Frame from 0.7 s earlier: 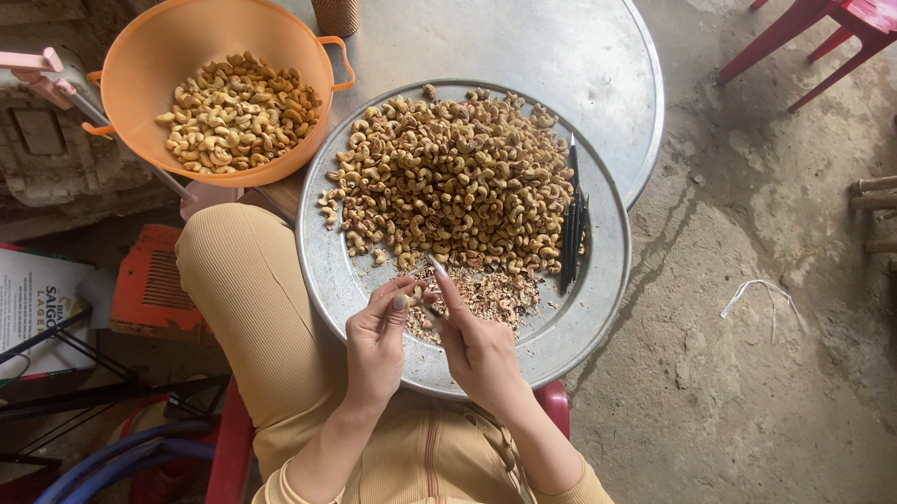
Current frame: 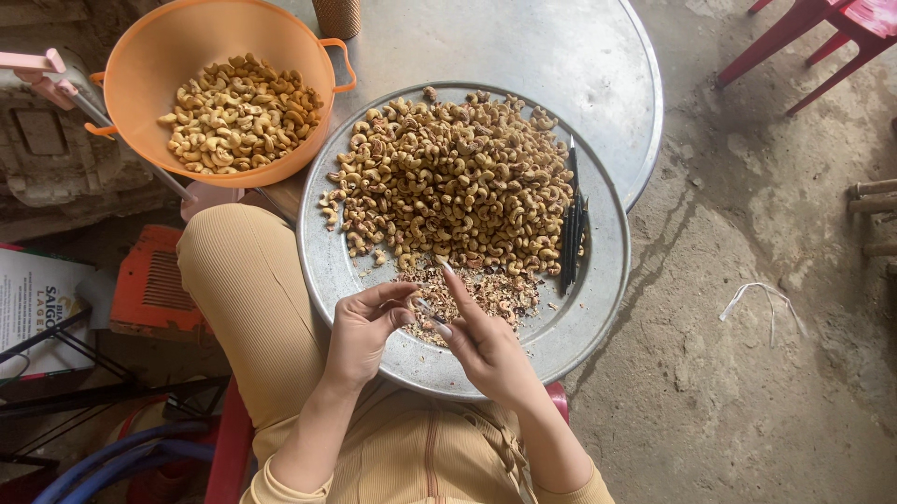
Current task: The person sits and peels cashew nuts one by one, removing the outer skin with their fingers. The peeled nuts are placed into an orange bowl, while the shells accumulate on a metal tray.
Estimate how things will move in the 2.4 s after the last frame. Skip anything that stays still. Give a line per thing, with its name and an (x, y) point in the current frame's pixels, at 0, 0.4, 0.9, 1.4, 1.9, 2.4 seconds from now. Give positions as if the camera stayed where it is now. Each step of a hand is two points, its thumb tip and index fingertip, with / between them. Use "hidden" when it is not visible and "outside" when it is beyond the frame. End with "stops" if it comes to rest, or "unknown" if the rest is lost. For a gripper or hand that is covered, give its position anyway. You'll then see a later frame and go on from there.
left hand: (418, 314)/(414, 287) (411, 308)/(408, 281) (418, 311)/(417, 288) (412, 321)/(412, 304) stops
right hand: (444, 329)/(446, 267) (443, 333)/(440, 275) (433, 332)/(426, 277) (433, 333)/(426, 284) (443, 326)/(439, 278) (432, 338)/(421, 285)

